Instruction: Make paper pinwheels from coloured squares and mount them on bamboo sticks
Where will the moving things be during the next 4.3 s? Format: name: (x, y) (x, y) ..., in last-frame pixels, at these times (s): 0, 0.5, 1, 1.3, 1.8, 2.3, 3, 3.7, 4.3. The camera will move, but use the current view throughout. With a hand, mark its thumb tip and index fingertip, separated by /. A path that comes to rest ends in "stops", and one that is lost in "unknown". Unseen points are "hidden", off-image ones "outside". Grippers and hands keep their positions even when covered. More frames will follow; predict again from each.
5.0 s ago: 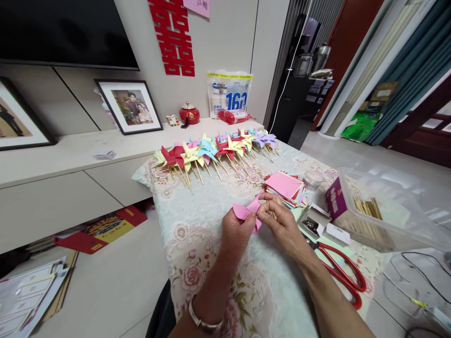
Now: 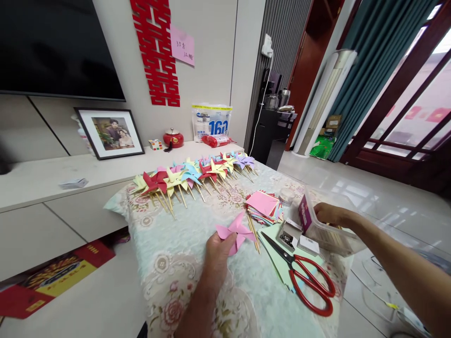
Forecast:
pink paper pinwheel: (236, 233) (238, 232) (238, 232) (224, 223) (226, 225) (237, 232) (234, 258) (234, 275) (240, 248)
bamboo stick: hidden hidden hidden (257, 216) hidden hidden (230, 242) (224, 240) (233, 227)
left hand: (238, 232)/(236, 231) (238, 232)/(237, 232) (238, 232)/(236, 232) (228, 225)/(225, 227) (229, 226)/(226, 224) (239, 236)/(237, 237) (216, 225)/(228, 228) (219, 223)/(220, 220) (233, 230)/(233, 227)

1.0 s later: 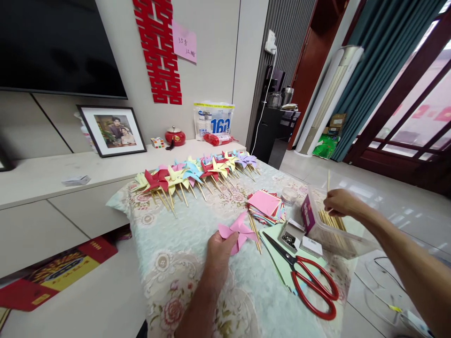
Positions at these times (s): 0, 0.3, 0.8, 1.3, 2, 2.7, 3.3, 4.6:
pink paper pinwheel: (238, 232) (224, 222) (227, 224) (238, 232) (235, 258) (234, 276) (240, 248) (248, 244)
bamboo stick: hidden (258, 216) hidden hidden (230, 242) (224, 240) (234, 227) (240, 235)
left hand: (239, 231)/(237, 232) (229, 224)/(225, 226) (229, 225)/(227, 223) (239, 235)/(238, 237) (216, 224)/(229, 228) (219, 222)/(220, 219) (234, 229)/(234, 227) (243, 235)/(240, 237)

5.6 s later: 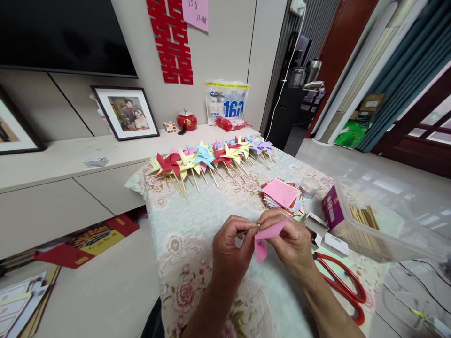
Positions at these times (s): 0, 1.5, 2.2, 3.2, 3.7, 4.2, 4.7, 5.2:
pink paper pinwheel: (266, 237) (264, 240) (263, 240) (264, 238) (260, 228) (253, 222) (254, 224) (260, 226)
bamboo stick: (255, 227) (255, 227) (246, 234) (227, 233) (237, 245) (246, 256) (247, 255) hidden
left hand: (254, 229)/(256, 229) (256, 231)/(258, 232) (256, 235)/(261, 232) (252, 235)/(263, 236) (256, 235)/(260, 235) (256, 240)/(257, 229) (258, 236)/(256, 228) (259, 237)/(258, 231)
right hand: (262, 228)/(259, 232) (266, 229)/(264, 232) (267, 227)/(265, 233) (262, 231)/(264, 236) (262, 226)/(261, 223) (268, 218)/(260, 207) (267, 217)/(255, 217) (268, 213)/(265, 212)

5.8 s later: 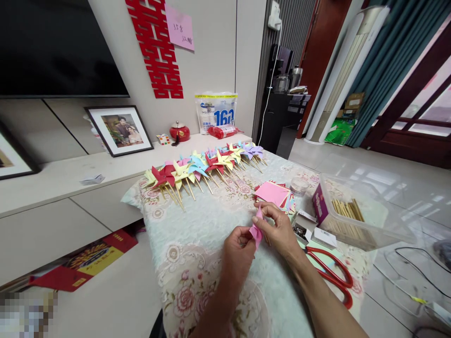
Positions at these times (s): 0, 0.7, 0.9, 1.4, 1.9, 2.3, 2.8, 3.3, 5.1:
pink paper pinwheel: (256, 230) (231, 216) (231, 217) (233, 217) (219, 209) (210, 206) (235, 150) hidden (235, 154)
bamboo stick: hidden (236, 250) (236, 251) (237, 250) (229, 237) (224, 230) (245, 175) hidden (242, 169)
left hand: (258, 239)/(256, 235) (240, 226)/(236, 219) (241, 226)/(236, 221) (244, 227)/(239, 219) (231, 221)/(224, 218) (223, 217)/(216, 215) (239, 224)/(238, 217) (239, 233)/(246, 224) (247, 228)/(247, 223)
right hand: (255, 217)/(259, 220) (251, 218)/(247, 217) (247, 222)/(240, 216) (245, 224)/(245, 223) (239, 231)/(239, 238) (231, 246)/(234, 250) (248, 187)/(249, 191) unknown

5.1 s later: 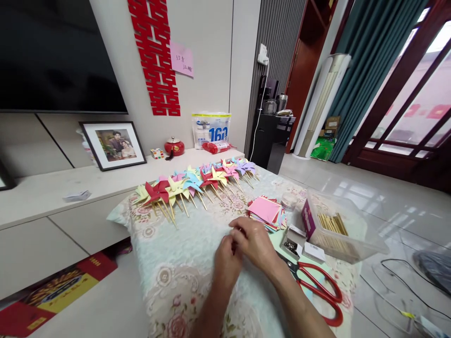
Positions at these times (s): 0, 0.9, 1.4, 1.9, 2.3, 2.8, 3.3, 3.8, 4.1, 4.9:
pink paper square: (264, 208) (262, 206) (263, 205) (225, 231) (220, 248) (221, 248) (224, 252) (222, 247) (222, 250) (220, 254)
left hand: (242, 244)/(242, 240) (237, 251)/(243, 242) (237, 251)/(242, 242) (215, 251)/(206, 231) (215, 263)/(219, 249) (217, 254)/(220, 256) (202, 261)/(215, 247) (221, 259)/(224, 249) (224, 260)/(226, 259) (216, 257)/(215, 263)
right hand: (236, 230)/(229, 228) (267, 219)/(266, 214) (270, 213)/(267, 216) (238, 237)/(238, 245) (236, 252)/(235, 261) (232, 255)/(227, 239) (248, 247)/(238, 254) (237, 249)/(233, 251) (232, 256)/(228, 246) (232, 252)/(235, 254)

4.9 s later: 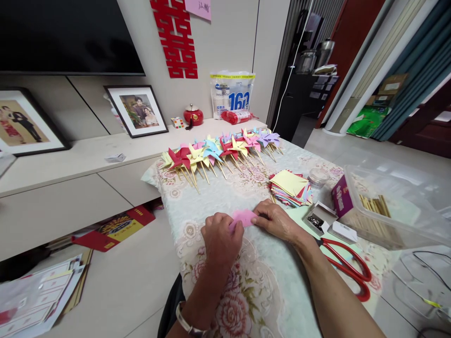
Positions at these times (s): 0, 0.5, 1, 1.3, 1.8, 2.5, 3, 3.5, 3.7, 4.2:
pink paper square: (242, 219) (240, 220) (239, 220) (239, 220) (241, 220) (241, 221) (240, 222) (245, 232) stops
left hand: (235, 222)/(234, 227) (233, 223)/(230, 226) (231, 225)/(227, 221) (231, 226)/(229, 219) (234, 226)/(228, 216) (226, 227)/(227, 217) (225, 228)/(230, 217) (225, 229)/(231, 218) (227, 230)/(232, 218) (235, 230)/(234, 222)
right hand: (252, 219)/(254, 222) (248, 218)/(251, 220) (248, 221)/(248, 215) (245, 221)/(245, 207) (242, 226)/(243, 203) (256, 220)/(246, 206) (252, 218)/(248, 205) (250, 226)/(248, 218) (251, 228)/(250, 224) (249, 229)/(248, 222)

